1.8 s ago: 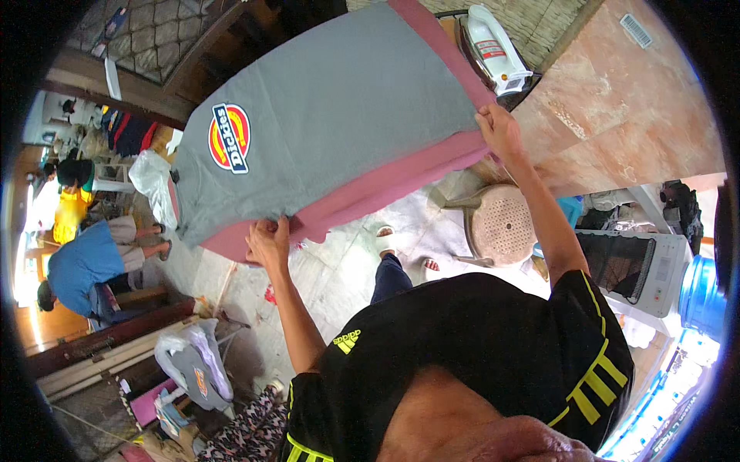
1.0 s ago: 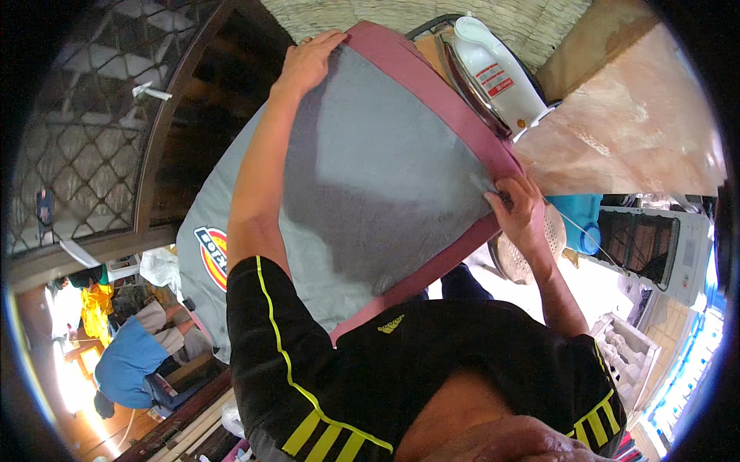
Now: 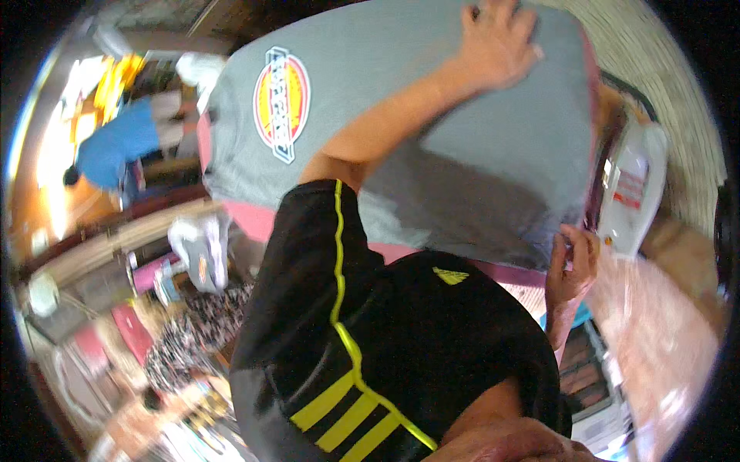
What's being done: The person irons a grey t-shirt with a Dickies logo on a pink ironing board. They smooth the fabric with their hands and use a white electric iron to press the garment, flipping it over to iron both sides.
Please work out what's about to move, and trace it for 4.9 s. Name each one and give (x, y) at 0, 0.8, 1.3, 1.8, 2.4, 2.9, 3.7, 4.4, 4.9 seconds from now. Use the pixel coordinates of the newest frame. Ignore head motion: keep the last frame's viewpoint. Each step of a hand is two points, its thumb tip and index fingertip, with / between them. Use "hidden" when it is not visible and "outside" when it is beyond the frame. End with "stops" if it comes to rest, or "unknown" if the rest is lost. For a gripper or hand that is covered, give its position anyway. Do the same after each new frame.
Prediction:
grey sleeveless Dickies shirt: (399, 139) (306, 131) (248, 144) (254, 155) (309, 173) (337, 171) (382, 151) (366, 163) (364, 162)
left hand: (538, 58)/(533, 25) (229, 184)/(221, 173) (221, 176)/(213, 175) (229, 186)/(222, 181) (317, 234)/(310, 223) (327, 239)/(316, 226) (314, 224)/(307, 222) (315, 229)/(312, 227) (320, 226)/(315, 223)
right hand: (557, 234)/(561, 223) (315, 111)/(296, 101) (240, 168)/(228, 169) (222, 169)/(216, 169) (261, 132)/(249, 124) (275, 148)/(258, 133) (570, 241)/(580, 238) (608, 220)/(609, 218) (592, 231)/(596, 220)

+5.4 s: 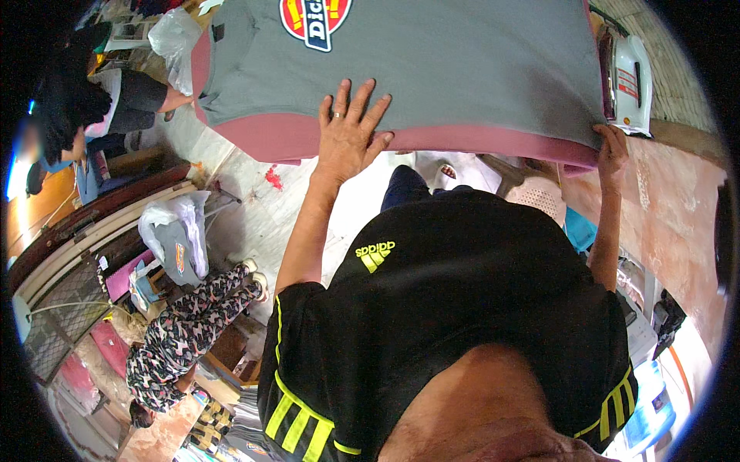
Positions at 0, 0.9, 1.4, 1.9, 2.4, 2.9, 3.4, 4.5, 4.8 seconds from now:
grey sleeveless Dickies shirt: (405, 58) (385, 43) (385, 51) (414, 63) (402, 46) (438, 52) (448, 33) (471, 47) (465, 55)
left hand: (387, 130)/(387, 96) (227, 95)/(214, 78) (215, 102)/(212, 109) (290, 47)/(266, 34) (275, 15)/(251, 5) (542, 153)/(561, 128) (566, 156)/(580, 146) (563, 21)/outside (574, 39)/(575, 10)
right hand: (607, 134)/(599, 124) (609, 139)/(603, 131) (613, 145)/(608, 136) (614, 146)/(609, 139) (604, 137)/(598, 129) (597, 146)/(601, 137) (530, 21)/outside (572, 113)/(594, 94) (626, 97)/(644, 88)

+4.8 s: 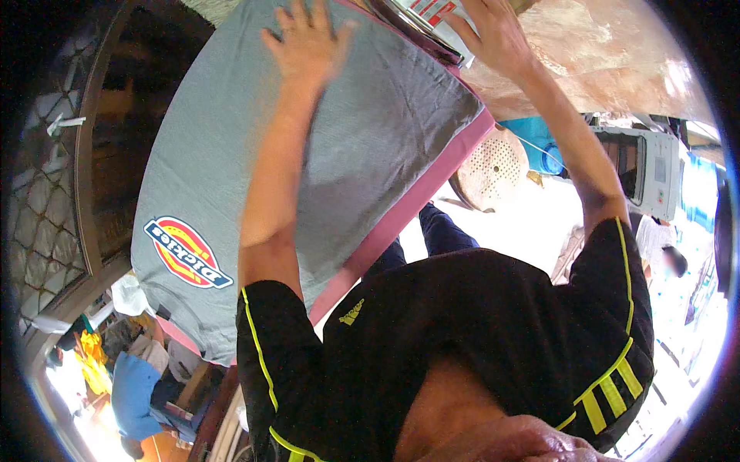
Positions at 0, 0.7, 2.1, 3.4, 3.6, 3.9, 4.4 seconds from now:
grey sleeveless Dickies shirt: (301, 167) (259, 197) (284, 173) (281, 194) (281, 202) (279, 198) (261, 184)
white electric iron: (434, 21) (427, 72) outside (400, 103) (382, 100) (426, 152) (255, 18)
left hand: (348, 30)/(316, 2) (371, 158)/(328, 132) (453, 162)/(436, 125) (315, 243)/(274, 255) (315, 245)/(273, 258) (315, 246)/(275, 258) (322, 250)/(281, 261)
right hand: (444, 18)/outside (421, 52)/(424, 28) outside (410, 103)/(396, 78) (391, 105)/(375, 83) (438, 150)/(420, 128) (209, 13)/(213, 5)

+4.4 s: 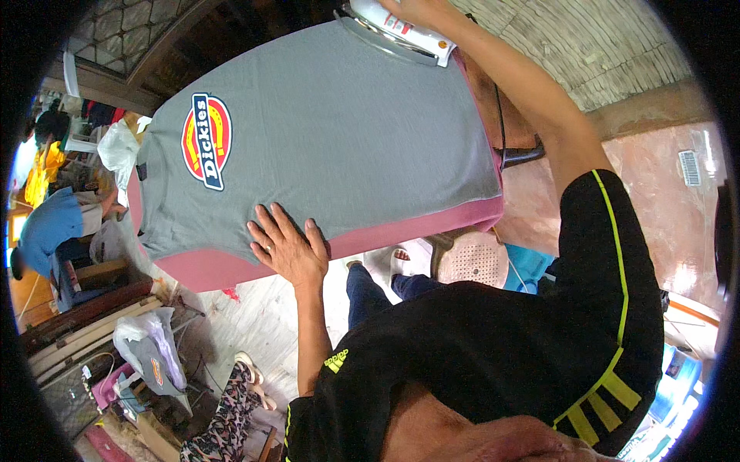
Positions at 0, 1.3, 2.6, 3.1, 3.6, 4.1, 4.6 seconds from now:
grey sleeveless Dickies shirt: (306, 139) (264, 182) (246, 204) (233, 207) (207, 213) (187, 221) (176, 228)
white electric iron: (399, 29) (296, 82) (320, 181) (293, 227) (268, 243) (205, 249) (171, 246)
left hand: (309, 222)/(271, 206) (287, 224)/(255, 212) (280, 255)/(273, 253) (270, 263)/(264, 259) (157, 221)/(146, 221) (157, 228)/(160, 238) (164, 245)/(171, 247)
right hand: (380, 0)/outside (258, 58)/(274, 43) (310, 171)/(323, 148) (286, 226)/(299, 199) (265, 246)/(279, 221) (206, 256)/(208, 229) (160, 246)/(163, 227)

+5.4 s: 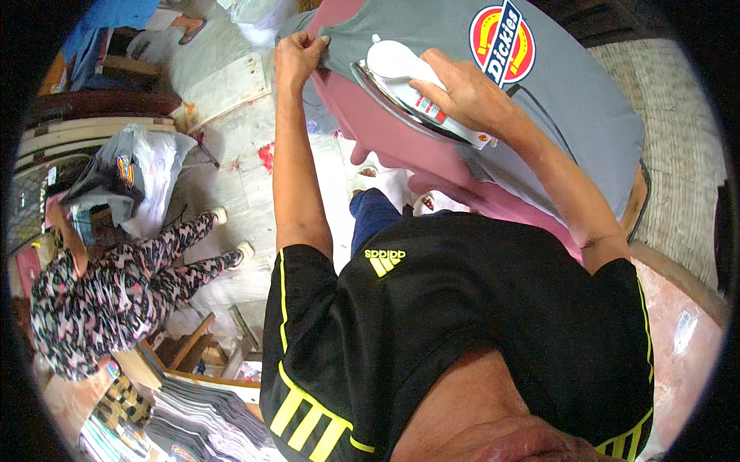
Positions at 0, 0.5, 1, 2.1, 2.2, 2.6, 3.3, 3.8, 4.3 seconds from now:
grey sleeveless Dickies shirt: (515, 92) (466, 61) (474, 65) (490, 106) (491, 105) (479, 82) (457, 14) (470, 31) (477, 52)
white electric iron: (416, 90) (349, 54) (357, 55) (425, 107) (434, 110) (412, 68) (514, 52) (521, 60) (490, 83)
left hand: (328, 40)/(317, 48) (284, 45)/(289, 56) (299, 29)/(309, 34) (362, 53)/(344, 60) (363, 52)/(345, 57) (339, 35)/(326, 42) (440, 55)/(432, 36) (449, 87)/(459, 77) (443, 113)/(444, 106)
right hand: (412, 87)/(425, 71) (348, 49)/(363, 34) (357, 53)/(367, 37) (432, 110)/(445, 93) (440, 112)/(453, 96) (415, 65)/(432, 54) (524, 47)/(526, 37) (527, 52)/(529, 51) (492, 82)/(508, 78)

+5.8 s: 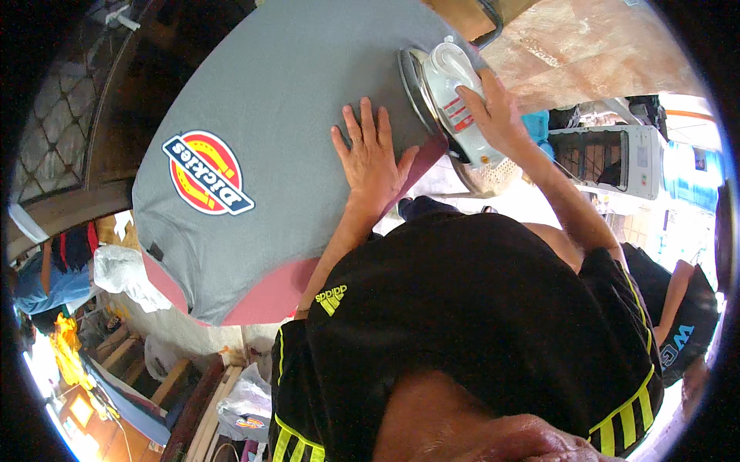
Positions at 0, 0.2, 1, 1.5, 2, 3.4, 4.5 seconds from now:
grey sleeveless Dickies shirt: (295, 144) (300, 134) (318, 126) (317, 133) (314, 151) (379, 251) (330, 145)
white electric iron: (451, 102) (433, 55) (478, 58) (386, 16) (443, 88) (418, 79) (467, 87)
left hand: (411, 150)/(380, 111) (416, 155)/(394, 114) (406, 154)/(401, 117) (413, 157)/(373, 117) (368, 192)/(330, 178) (415, 295)/(406, 194) (336, 210)/(302, 201)
right hand: (458, 88)/(471, 74) (431, 29)/(441, 22) (483, 52)/(482, 30) outside (449, 82)/(437, 64) (423, 60)/(413, 42) (477, 84)/(460, 66)

